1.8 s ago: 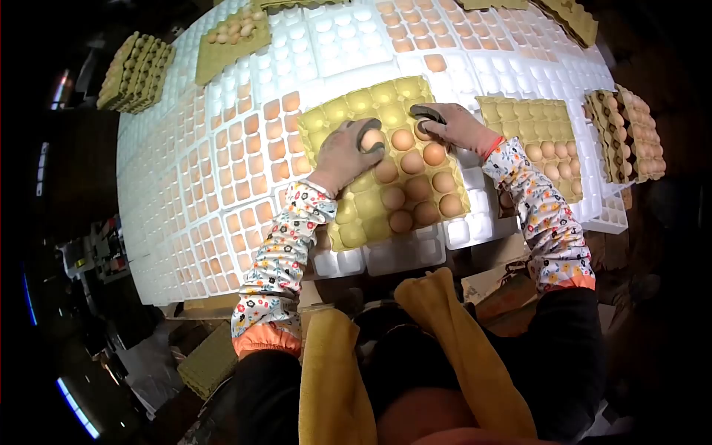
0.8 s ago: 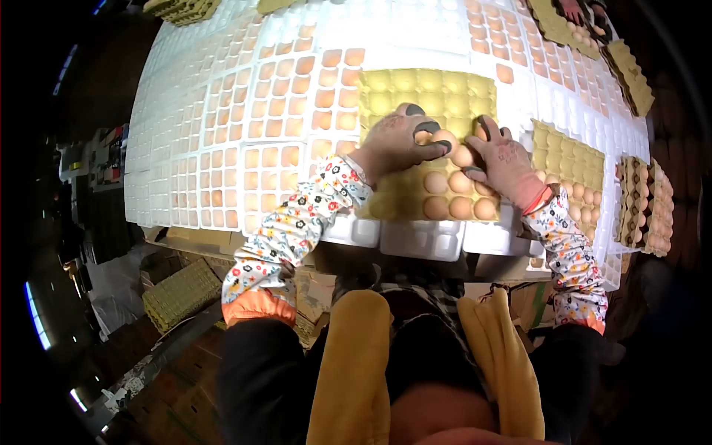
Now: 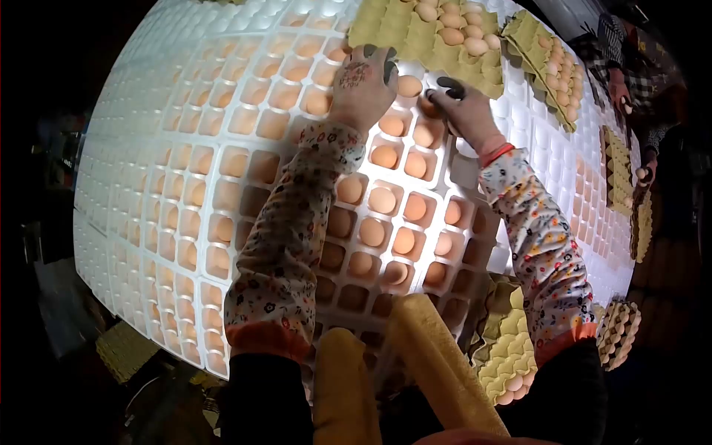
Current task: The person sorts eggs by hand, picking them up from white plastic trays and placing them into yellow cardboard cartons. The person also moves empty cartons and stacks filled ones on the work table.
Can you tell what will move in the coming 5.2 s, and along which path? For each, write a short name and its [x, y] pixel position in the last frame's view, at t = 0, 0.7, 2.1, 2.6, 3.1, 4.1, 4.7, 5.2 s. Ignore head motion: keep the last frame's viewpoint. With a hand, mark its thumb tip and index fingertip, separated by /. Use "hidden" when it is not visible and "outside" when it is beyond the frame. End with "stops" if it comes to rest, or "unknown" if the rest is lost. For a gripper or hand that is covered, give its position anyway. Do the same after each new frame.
yellow cardboard egg tray: [503, 339] [503, 339] [503, 339] [503, 339] [503, 339] [522, 354] [279, 298] [279, 298]
yellow cardboard egg tray: hidden hidden hidden hidden hidden hidden [504, 329] [535, 368]
pair of brown eggs: [506, 385] [506, 385] [506, 392] [467, 164] hidden hidden hidden hidden
pair of brown eggs: [531, 377] [531, 377] [516, 386] [524, 217] [496, 129] hidden hidden hidden
left hand: [399, 78]/[384, 59] [474, 335]/[483, 322] [507, 412]/[513, 396] [463, 187]/[474, 160] [515, 105]/[510, 85] [493, 413]/[512, 403] [476, 373]/[463, 345] [537, 395]/[533, 385]
right hand: [441, 95]/[442, 90] [583, 350]/[583, 333] [517, 402]/[527, 385] [527, 250]/[535, 211] [513, 109]/[505, 101] [544, 376]/[546, 359] [547, 341]/[545, 331] [578, 381]/[571, 374]

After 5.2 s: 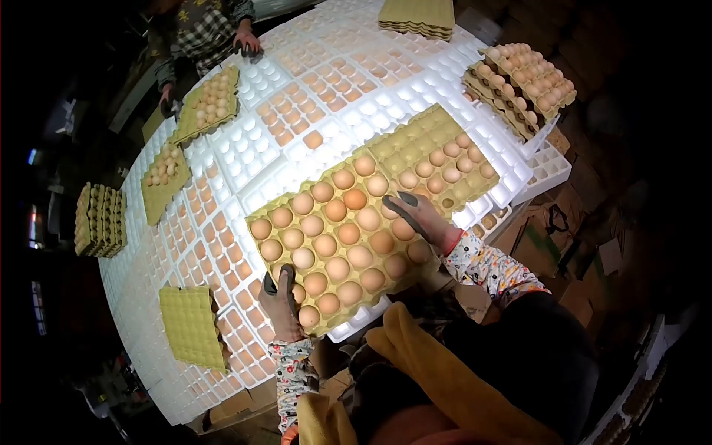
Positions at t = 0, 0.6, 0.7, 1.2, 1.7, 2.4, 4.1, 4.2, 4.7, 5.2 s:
yellow cardboard egg tray: [337, 243] [433, 165] [427, 165] stops
pair of brown eggs: hidden hidden hidden [414, 226] [408, 186] [325, 327] hidden hidden hidden hidden
pair of brown eggs: hidden hidden hidden [464, 179] [449, 160] [342, 307] hidden hidden hidden hidden
pair of brown eggs: hidden hidden hidden hidden hidden hidden [384, 153] [377, 149] [350, 154] [252, 257]
pair of brown eggs: hidden hidden hidden hidden hidden hidden [398, 107] [387, 118] [383, 127] [272, 247]
left hand: [286, 268]/[285, 264] [414, 123]/[398, 112] [419, 142]/[406, 120] [412, 211]/[407, 207] [411, 189]/[394, 174] [328, 323]/[326, 313] [390, 162]/[374, 153] [381, 157]/[366, 148] [368, 167]/[343, 156] [245, 252]/[244, 242]
right hand: [391, 198]/[390, 202] [482, 233]/[470, 222] [498, 227]/[480, 222] [462, 200]/[454, 185] [455, 174]/[439, 158] [356, 321]/[336, 310] [402, 114]/[390, 104] [396, 127]/[385, 115] [390, 130]/[383, 116] [282, 250]/[268, 241]

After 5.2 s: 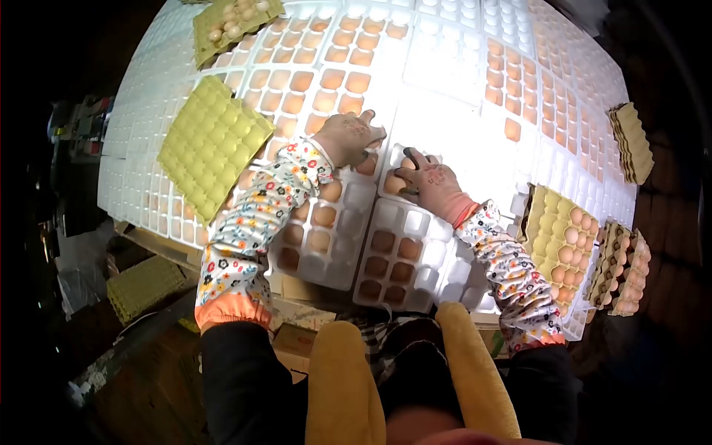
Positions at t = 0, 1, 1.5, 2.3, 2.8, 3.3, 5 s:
pair of brown eggs: hidden hidden [579, 225] [589, 231] [560, 273] [342, 273] hidden
pair of brown eggs: hidden hidden [595, 227] [598, 250] [583, 239] [379, 220] hidden
left hand: [364, 147]/[373, 136] [446, 230]/[447, 198] [582, 229]/[582, 216] [599, 220]/[596, 215] [565, 289]/[557, 261] [342, 285]/[355, 275] [586, 257]/[581, 242]
right hand: [409, 194]/[401, 167] [533, 324]/[539, 307] [597, 234]/[598, 214] [603, 255]/[603, 239] [584, 249]/[587, 233] [380, 234]/[389, 206] [598, 269]/[600, 255]

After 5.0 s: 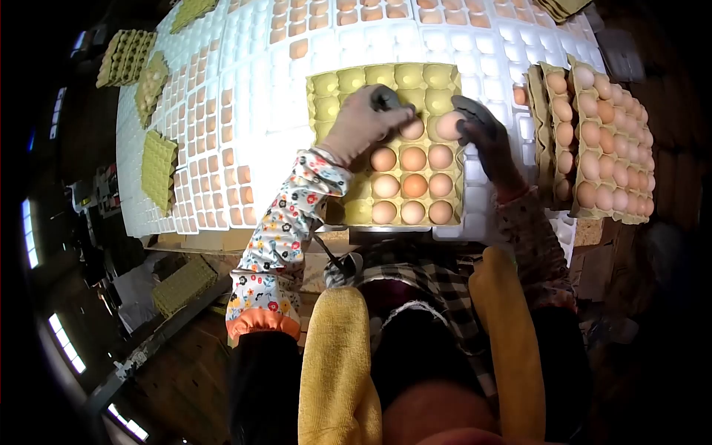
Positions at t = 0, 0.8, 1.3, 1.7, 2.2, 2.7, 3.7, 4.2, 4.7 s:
pair of brown eggs: [409, 127] [356, 145] [203, 97] [207, 73] hidden hidden hidden hidden hidden
pair of brown eggs: [449, 126] [409, 157] [390, 138] [220, 70] [220, 56] hidden hidden hidden hidden
pair of brown eggs: hidden hidden hidden hidden hidden [362, 182] [364, 194] [238, 149] [231, 55]
pair of brown eggs: hidden hidden hidden hidden hidden [386, 188] [455, 205] [385, 198] [248, 34]
left hand: [397, 116]/[391, 103] [340, 164]/[337, 135] [198, 108]/[195, 93] [205, 55]/[203, 45] [213, 47]/[214, 40] [297, 165]/[297, 146] [371, 212]/[377, 186] [246, 168]/[243, 143] [232, 51]/[240, 38]
right hand: [457, 128]/[453, 105] [415, 175]/[411, 147] [379, 142]/[395, 118] [217, 76]/[218, 65] [215, 44]/[218, 41] [348, 216]/[364, 197] [447, 227]/[447, 195] [371, 221]/[380, 181] [249, 40]/[249, 32]

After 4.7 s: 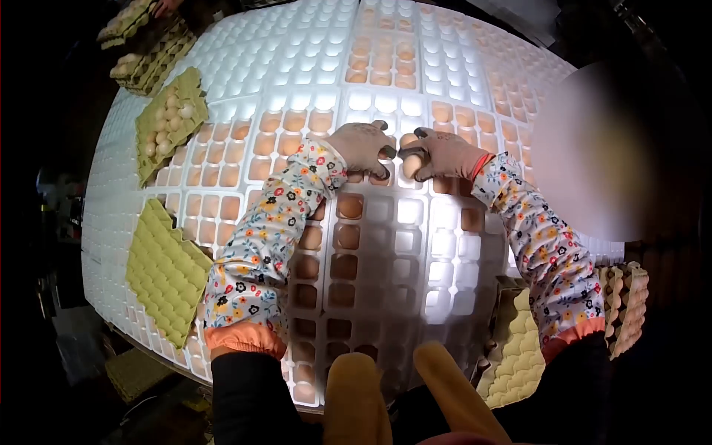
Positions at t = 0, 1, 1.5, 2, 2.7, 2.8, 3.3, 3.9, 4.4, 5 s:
yellow cardboard egg tray: [517, 345] [536, 333] [143, 289] [151, 272] stops
pair of brown eggs: hidden hidden hidden [490, 405] [498, 373] [489, 380] [415, 344] hidden hidden hidden
pair of brown eggs: hidden hidden hidden [522, 388] [528, 363] [520, 352] [515, 356] [404, 285] stops
pair of brown eggs: hidden hidden hidden hidden hidden hidden hidden hidden [542, 344] [549, 358]
left hand: [381, 169]/[388, 149] [524, 392]/[535, 378] [202, 373]/[170, 348] [447, 421]/[465, 412] [492, 376]/[488, 355] [496, 375]/[490, 354] [421, 356]/[421, 331] [391, 235]/[395, 213] [532, 345]/[533, 330] [522, 369]/[519, 352]
right hand: [420, 171]/[408, 151] [574, 387]/[575, 369] [503, 430]/[505, 412] [499, 426]/[508, 409] [521, 361]/[525, 346] [511, 354]/[514, 339] [513, 359]/[512, 340] [446, 320]/[451, 300] [540, 341]/[542, 321] [546, 362]/[545, 346]

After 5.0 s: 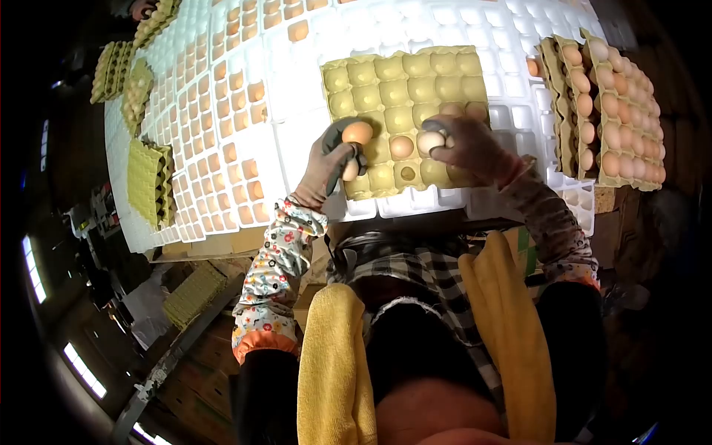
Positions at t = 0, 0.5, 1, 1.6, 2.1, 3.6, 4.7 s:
yellow cardboard egg tray: [407, 120] [407, 120] [407, 120] [407, 120] [407, 120] [407, 120] [331, 122]
pair of brown eggs: [355, 147] [375, 151] [333, 134] [235, 58] hidden hidden hidden
pair of brown eggs: [434, 141] [444, 112] [263, 57] [263, 51] hidden hidden hidden
brown egg: hidden hidden hidden hidden [452, 141] [320, 44] hidden
brown egg: hidden hidden hidden hidden [475, 163] [316, 14] hidden
left hand: [361, 146]/[366, 129] [388, 162]/[380, 142] [325, 157]/[329, 130] [240, 55]/[236, 42] [343, 55]/[342, 30] [317, 42]/[309, 38] [314, 191]/[311, 172]
right hand: [437, 150]/[431, 127] [461, 130]/[448, 100] [271, 64]/[279, 46] [275, 55]/[272, 44] [467, 190]/[479, 156] [315, 15]/[318, 6] [350, 174]/[337, 149]

